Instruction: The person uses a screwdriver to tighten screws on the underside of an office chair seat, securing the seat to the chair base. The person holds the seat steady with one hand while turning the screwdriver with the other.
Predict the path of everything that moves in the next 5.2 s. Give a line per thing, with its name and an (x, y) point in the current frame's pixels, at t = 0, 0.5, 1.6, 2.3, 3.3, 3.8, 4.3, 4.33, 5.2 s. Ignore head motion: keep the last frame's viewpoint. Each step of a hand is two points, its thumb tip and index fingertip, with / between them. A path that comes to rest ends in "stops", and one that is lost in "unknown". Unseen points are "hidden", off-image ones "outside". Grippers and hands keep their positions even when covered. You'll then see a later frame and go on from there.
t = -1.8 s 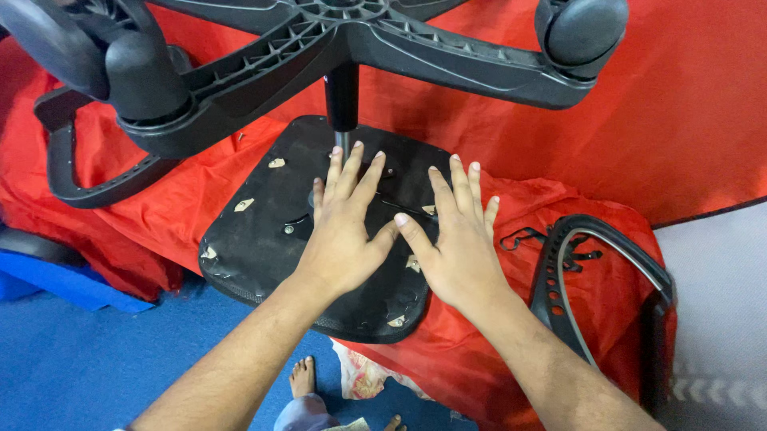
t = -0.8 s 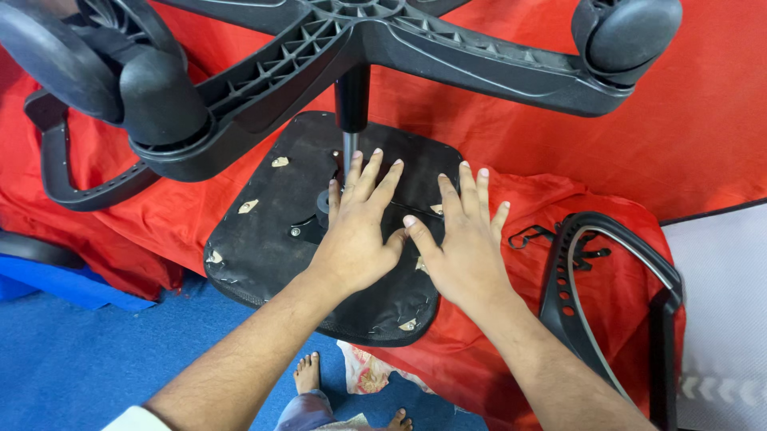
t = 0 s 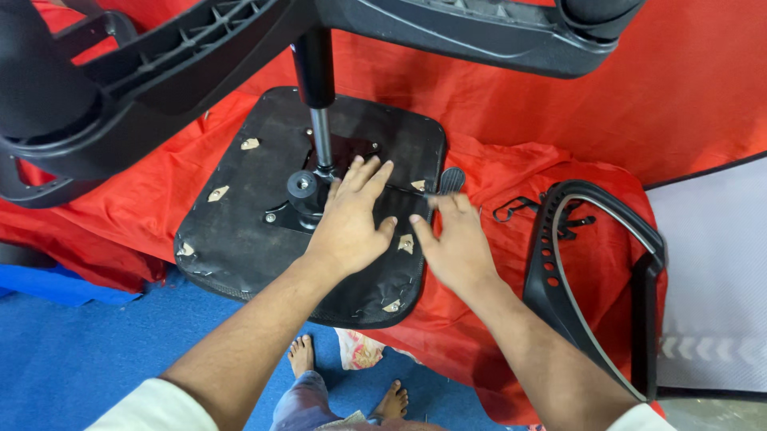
black-handled screwdriver: hidden (474, 236) (486, 213) (465, 221) (419, 203) (415, 200) (418, 201) (418, 201) (420, 190)
left hand: (391, 223)/(388, 160) (383, 222)/(380, 202) (376, 244)/(373, 231) (389, 240)/(397, 217) (380, 249)/(402, 228) (382, 248)/(403, 229) (381, 248)/(404, 230) (380, 247)/(404, 231) (415, 212)/(421, 206)
right hand: (416, 220)/(431, 203) (460, 255)/(469, 248) (485, 217)/(493, 216) (479, 234)/(485, 222) (418, 191)/(433, 183) (410, 188)/(427, 177) (411, 191)/(428, 175) (412, 191)/(430, 175) (414, 202)/(409, 174)

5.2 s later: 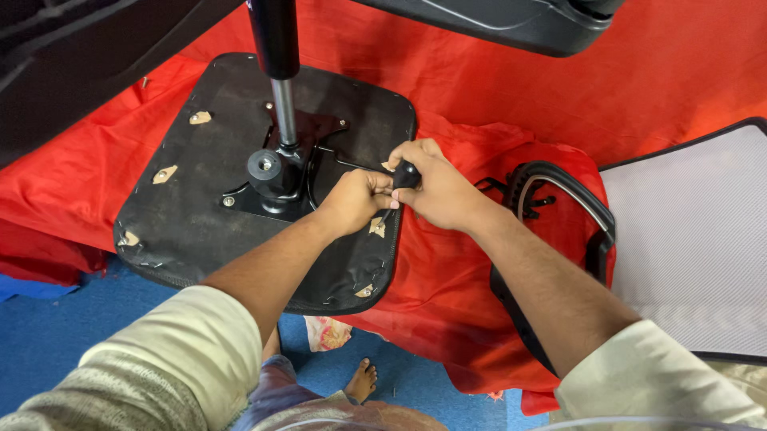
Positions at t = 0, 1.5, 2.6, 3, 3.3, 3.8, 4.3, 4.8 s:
black-handled screwdriver: (401, 183) (396, 195) (379, 206) (393, 209) (399, 217) (394, 210) (395, 208) (396, 204)
left hand: (395, 206)/(400, 200) (379, 246)/(370, 229) (353, 251)/(362, 241) (356, 256)/(366, 244) (357, 257)/(369, 251) (360, 257)/(376, 241) (367, 251)/(383, 234) (363, 258)/(383, 253)
right hand: (395, 196)/(390, 166) (386, 200)/(384, 163) (360, 205)/(369, 185) (388, 218)/(380, 183) (377, 222)/(377, 198) (385, 220)/(375, 191) (386, 215)/(376, 184) (381, 214)/(380, 180)

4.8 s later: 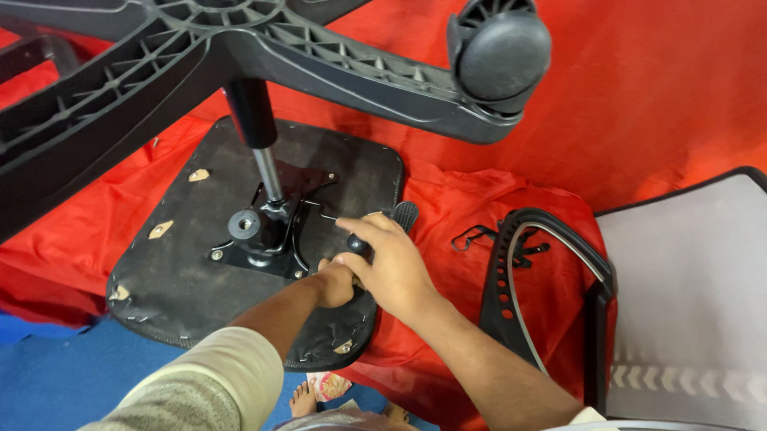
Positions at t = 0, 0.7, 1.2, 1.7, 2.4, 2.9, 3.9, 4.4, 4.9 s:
black-handled screwdriver: (357, 249) (350, 249) (350, 252) (353, 248) (363, 242) (365, 243) (368, 233) (365, 233) (362, 235)
left hand: (344, 289)/(366, 283) (343, 296)/(371, 287) (341, 297)/(368, 284) (342, 292)/(369, 274) (345, 292)/(365, 284) (345, 292)/(363, 272) (344, 281)/(367, 263) (345, 282)/(362, 267) (335, 287)/(361, 266)
right hand: (341, 260)/(341, 226) (338, 258)/(331, 228) (333, 262)/(332, 240) (335, 259)/(334, 233) (344, 252)/(342, 225) (363, 251)/(351, 221) (359, 235)/(358, 204) (347, 235)/(349, 213) (343, 236)/(348, 211)

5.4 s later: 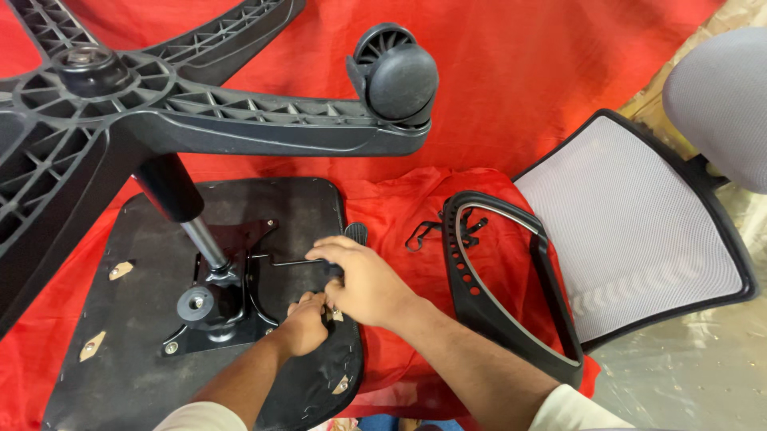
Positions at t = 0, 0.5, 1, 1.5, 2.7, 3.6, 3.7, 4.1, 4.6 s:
black-handled screwdriver: (333, 278) (332, 275) (329, 282) (316, 298) (320, 296) stops
left hand: (320, 328)/(333, 307) (324, 335)/(336, 309) (330, 331)/(336, 306) (329, 328)/(342, 315) (341, 325)/(347, 318) (329, 329)/(339, 315) (334, 327)/(336, 315) (335, 325)/(344, 318) (332, 329)/(345, 312)
right hand: (335, 285)/(310, 259) (329, 289)/(310, 253) (322, 287)/(303, 261) (299, 311)/(293, 292) (299, 313)/(294, 283) (311, 300)/(293, 263) (318, 299)/(292, 267) (307, 310)/(298, 288) (307, 306)/(306, 281)

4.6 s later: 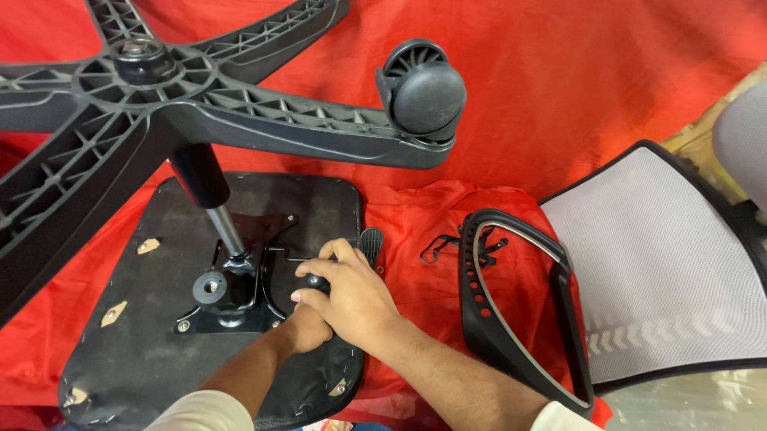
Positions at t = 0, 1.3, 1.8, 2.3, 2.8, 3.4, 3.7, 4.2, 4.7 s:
black-handled screwdriver: (315, 287) (318, 275) (323, 273) (329, 269) (339, 268) (342, 266) (341, 267) (347, 265) (347, 261)
left hand: (327, 326)/(343, 311) (321, 329)/(344, 299) (323, 326)/(345, 305) (324, 327)/(337, 310) (323, 328)/(341, 304) (329, 316)/(341, 300) (326, 312)/(339, 297) (328, 310)/(340, 294) (325, 313)/(343, 292)
right hand: (301, 301)/(303, 276) (301, 277)/(301, 264) (308, 273)/(310, 254) (326, 272)/(310, 246) (334, 276)/(323, 241) (336, 274)/(328, 233) (321, 269)/(320, 250) (348, 267)/(329, 244) (345, 262)/(329, 237)

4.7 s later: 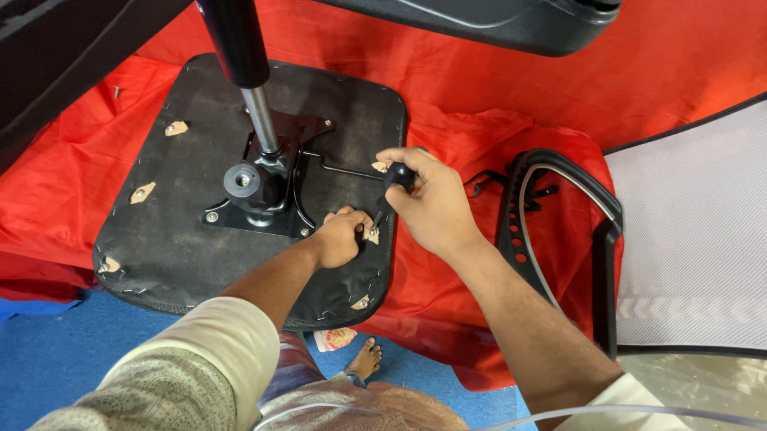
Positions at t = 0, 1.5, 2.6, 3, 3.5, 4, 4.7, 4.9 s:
black-handled screwdriver: (393, 189) (402, 182) (382, 189) (372, 189) (369, 189) (369, 192) stops
left hand: (349, 245)/(371, 228) (348, 243)/(375, 224) (346, 253)/(365, 232) (343, 259)/(360, 237) (340, 265)/(364, 240) stops
right hand: (390, 190)/(377, 159) (394, 178)/(391, 150) (359, 190)/(362, 166) (365, 194)/(355, 160) (347, 188)/(349, 155) (350, 187)/(354, 172) (352, 194)/(349, 169) (357, 199)/(350, 167)

